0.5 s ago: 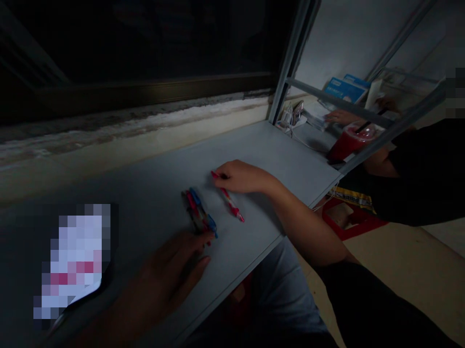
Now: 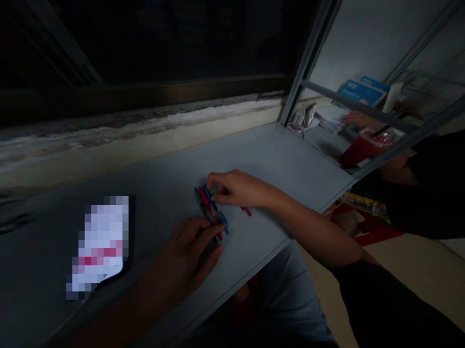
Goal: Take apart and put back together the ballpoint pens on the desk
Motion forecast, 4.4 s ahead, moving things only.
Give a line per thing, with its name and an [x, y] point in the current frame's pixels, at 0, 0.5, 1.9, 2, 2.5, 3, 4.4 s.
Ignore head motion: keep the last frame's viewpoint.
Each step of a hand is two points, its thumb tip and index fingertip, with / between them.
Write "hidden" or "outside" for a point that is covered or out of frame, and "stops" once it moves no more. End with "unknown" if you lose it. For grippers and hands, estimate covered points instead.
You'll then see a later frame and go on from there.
blue ballpoint pen: [217, 212] [226, 211] [215, 200] [215, 201] [204, 202] [211, 207] [207, 189]
left hand: [217, 245]/[225, 229] [217, 241]/[225, 229] [197, 221]/[204, 224] [197, 221]/[203, 227] [194, 220]/[200, 205] [201, 230]/[205, 221] [195, 219]/[201, 221]
right hand: [214, 198]/[211, 191] [217, 216]/[213, 210] [201, 197]/[228, 206] [203, 201]/[226, 208] [197, 181]/[229, 203] [199, 195]/[233, 201] [217, 177]/[217, 160]

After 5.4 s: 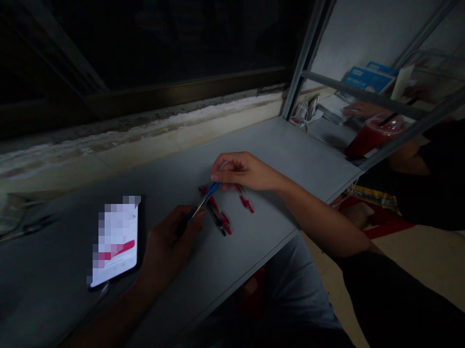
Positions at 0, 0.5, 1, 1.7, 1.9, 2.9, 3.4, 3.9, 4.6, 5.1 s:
blue ballpoint pen: [206, 199] [202, 203] [202, 204] [215, 210] [213, 212] [213, 206] [215, 208] stops
left hand: [202, 214]/[201, 220] [203, 214]/[201, 218] [202, 213]/[201, 207] [225, 254]/[225, 248] [227, 255]/[226, 253] [217, 246]/[228, 242] stops
right hand: [210, 183]/[216, 181] [215, 190]/[222, 188] [216, 184]/[226, 187] [209, 192]/[205, 168] [206, 196]/[205, 171] [203, 207]/[207, 205] [204, 208]/[207, 208] [204, 207]/[208, 208] [206, 207]/[210, 207] [203, 204]/[209, 206]

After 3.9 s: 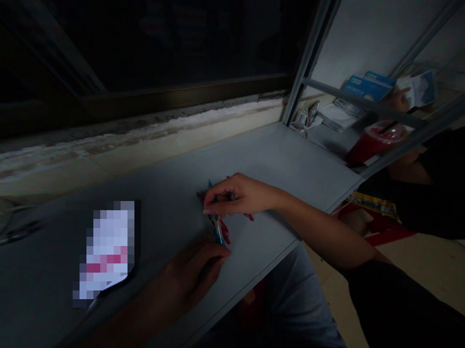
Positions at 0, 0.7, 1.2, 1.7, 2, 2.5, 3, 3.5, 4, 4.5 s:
blue ballpoint pen: [216, 217] [218, 215] [216, 216] [237, 204] stops
red ballpoint pen: [222, 226] [222, 226] [222, 226] [222, 226] [217, 219] [220, 210] [211, 204] [214, 210] [212, 203] [212, 201]
left hand: [215, 258]/[227, 257] [218, 257]/[228, 256] [218, 257]/[228, 254] [217, 248]/[229, 238] [216, 238]/[220, 232] [216, 237]/[218, 232] [212, 234]/[206, 222] [210, 234]/[207, 220] [196, 228]/[208, 228] [194, 224]/[205, 224]
right hand: [203, 215]/[207, 215] [204, 215]/[209, 214] [202, 211]/[208, 213] [221, 194]/[223, 196] [212, 215]/[215, 215] [217, 214]/[208, 209] [199, 217]/[210, 207] [201, 190]/[234, 209] [207, 213]/[224, 202] [214, 195]/[212, 178]

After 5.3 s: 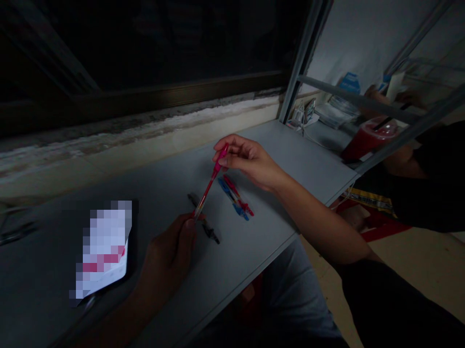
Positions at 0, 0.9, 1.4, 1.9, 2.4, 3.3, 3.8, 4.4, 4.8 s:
red ballpoint pen: [210, 184] [208, 199] [209, 200] [209, 202] [201, 212] [210, 228] [211, 223] [217, 221] [215, 225]
left hand: [193, 221]/[203, 220] [200, 227]/[206, 227] [199, 224]/[205, 224] [198, 223]/[206, 225] [199, 225]/[208, 232] [232, 278]/[226, 268] [228, 267]/[222, 267] [228, 265]/[223, 264] [229, 266]/[227, 263]
right hand: [218, 164]/[216, 151] [209, 191]/[217, 185] [216, 176]/[229, 181] [212, 187]/[234, 191] [211, 190]/[228, 196] [202, 210]/[225, 212] [202, 236]/[228, 230] [198, 239]/[229, 231] [197, 241]/[230, 233]

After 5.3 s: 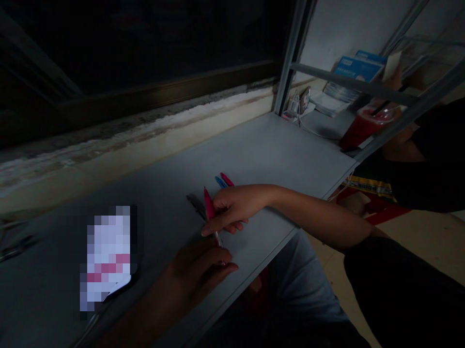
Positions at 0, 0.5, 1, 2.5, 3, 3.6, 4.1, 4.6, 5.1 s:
red ballpoint pen: [214, 225] [225, 197] [229, 205] stops
black ballpoint pen: [201, 214] [201, 217] [199, 211] [208, 202] [206, 201] [211, 206] [211, 189] [206, 197] [206, 202]
left hand: [228, 261]/[227, 267] [220, 238]/[217, 229] [202, 230]/[200, 227] [194, 226]/[204, 239] [192, 225]/[202, 235] [196, 228]/[204, 245] [195, 224]/[204, 246] [194, 224]/[203, 244] [196, 223]/[202, 238]
right hand: [199, 244]/[228, 234] [207, 199]/[226, 194] [210, 201]/[217, 194] [207, 200]/[212, 186] [204, 192]/[214, 183] [226, 185]/[227, 180] [218, 162]/[215, 154] [210, 179]/[205, 172] [203, 193]/[211, 185]

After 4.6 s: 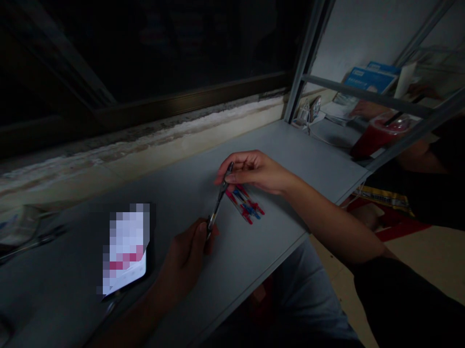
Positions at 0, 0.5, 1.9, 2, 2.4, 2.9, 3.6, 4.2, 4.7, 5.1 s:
black ballpoint pen: [219, 198] [219, 203] [219, 210] [220, 211] [217, 214] [216, 217] [227, 225] [226, 225] [227, 218] [227, 209]
left hand: [207, 223]/[214, 243] [209, 223]/[213, 238] [211, 225]/[217, 234] [212, 227]/[217, 235] [209, 225]/[218, 231] [224, 241]/[220, 218] [236, 259]/[237, 255] [238, 258]/[239, 254] [242, 247]/[243, 245] [245, 236]/[241, 233]
right hand: [225, 181]/[221, 174] [218, 194]/[224, 187] [217, 189]/[216, 193] [217, 191]/[218, 195] [215, 192]/[216, 198] [206, 189]/[214, 202] [209, 217]/[234, 222] [216, 219]/[239, 221] [214, 194]/[231, 199] [234, 183]/[239, 184]

